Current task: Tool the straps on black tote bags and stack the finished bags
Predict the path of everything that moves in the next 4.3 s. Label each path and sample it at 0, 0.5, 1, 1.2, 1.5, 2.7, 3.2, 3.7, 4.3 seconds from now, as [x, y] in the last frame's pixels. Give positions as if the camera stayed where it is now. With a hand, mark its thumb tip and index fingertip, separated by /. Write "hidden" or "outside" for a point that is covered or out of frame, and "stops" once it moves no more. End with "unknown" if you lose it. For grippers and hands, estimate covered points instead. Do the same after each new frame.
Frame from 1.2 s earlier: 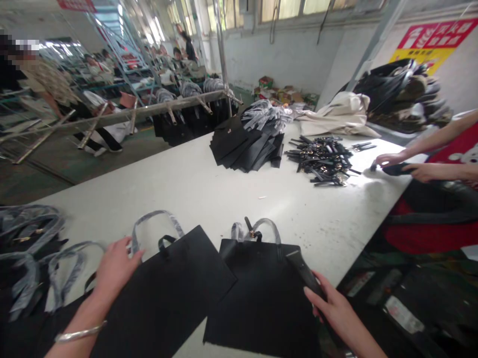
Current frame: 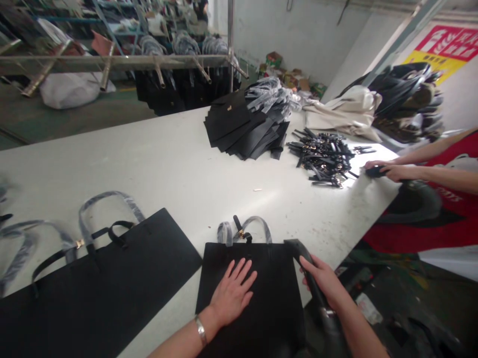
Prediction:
black handheld electric trimmer: [308, 271] [267, 284] [279, 280] [286, 278] [288, 271] [267, 280] [269, 274] [274, 296] [276, 284]
black tote bag with gold-clasp strap: [250, 298] [255, 307] [255, 307] [256, 303] [254, 296] [242, 310] [247, 313] [254, 314] [254, 314]
left hand: [249, 293]/[259, 275] [248, 301]/[249, 283] unknown
right hand: [301, 259]/[300, 262] [264, 291]/[265, 274] [277, 294]/[281, 276] [284, 291]/[289, 274] [286, 283]/[291, 266] [268, 297]/[266, 272] [271, 290]/[268, 269] [278, 320]/[277, 293] [276, 301]/[276, 280]

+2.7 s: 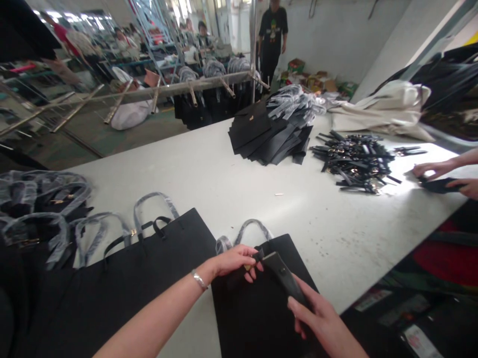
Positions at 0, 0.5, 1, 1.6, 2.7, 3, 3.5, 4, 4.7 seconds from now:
black handheld electric trimmer: [287, 280] [289, 275] [294, 298] [297, 286] [268, 292] [261, 276] [274, 286] [279, 287] [267, 291]
black tote bag with gold-clasp strap: [261, 303] [266, 309] [274, 313] [274, 313] [286, 311] [289, 311] [289, 306] [291, 306] [290, 299]
left hand: [258, 266]/[264, 268] [267, 269]/[273, 281] [268, 282]/[263, 276] [273, 284]/[272, 264] [244, 269]/[248, 272] [248, 270]/[252, 270] [237, 264]/[239, 253] [260, 246]/[258, 257] [233, 248]/[238, 246]
right hand: [288, 295]/[286, 274] [290, 289]/[289, 271] [298, 321]/[298, 297] [296, 301]/[297, 284] [270, 315]/[272, 288] [261, 289]/[262, 268] [272, 301]/[275, 278] [279, 300]/[280, 281] [268, 307]/[269, 285]

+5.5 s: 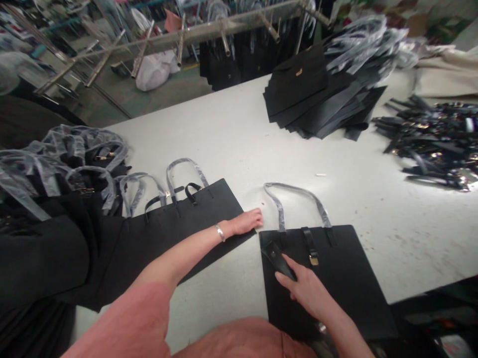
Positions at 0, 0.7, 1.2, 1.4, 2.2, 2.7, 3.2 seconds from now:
black handheld electric trimmer: [281, 265] [279, 263] [278, 263] [279, 266] [269, 256] [266, 254] [340, 291]
black tote bag with gold-clasp strap: [321, 283] [321, 283] [321, 283] [321, 283] [321, 283] [321, 283] [305, 278]
left hand: [262, 224]/[260, 229] [263, 240]/[259, 240] [264, 242]/[259, 241] [261, 224]/[258, 228] [266, 282]/[270, 278] [265, 282]/[272, 276] [270, 272]/[273, 274]
right hand: [279, 272]/[280, 256] [279, 275]/[279, 258] [279, 275]/[279, 258] [279, 274]/[280, 258] [262, 257]/[264, 252] [263, 258]/[265, 248] [339, 304]/[341, 282]

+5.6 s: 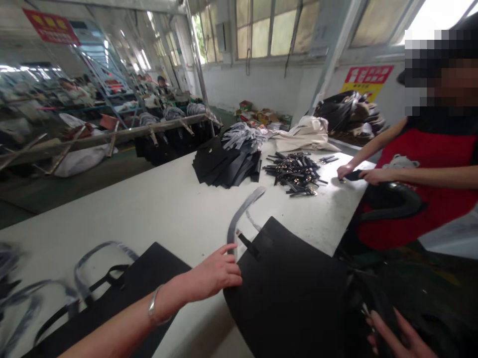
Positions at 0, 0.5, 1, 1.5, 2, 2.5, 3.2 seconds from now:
black handheld electric trimmer: hidden [273, 294] [254, 280] [280, 264] [278, 275] [278, 263] [275, 272]
black tote bag with gold-clasp strap: [288, 296] [262, 310] stops
left hand: [236, 277]/[237, 286] [252, 322]/[256, 306] [255, 327]/[259, 308] [253, 327]/[257, 307] [255, 328]/[259, 308] [255, 328]/[258, 308] [255, 332]/[260, 320]

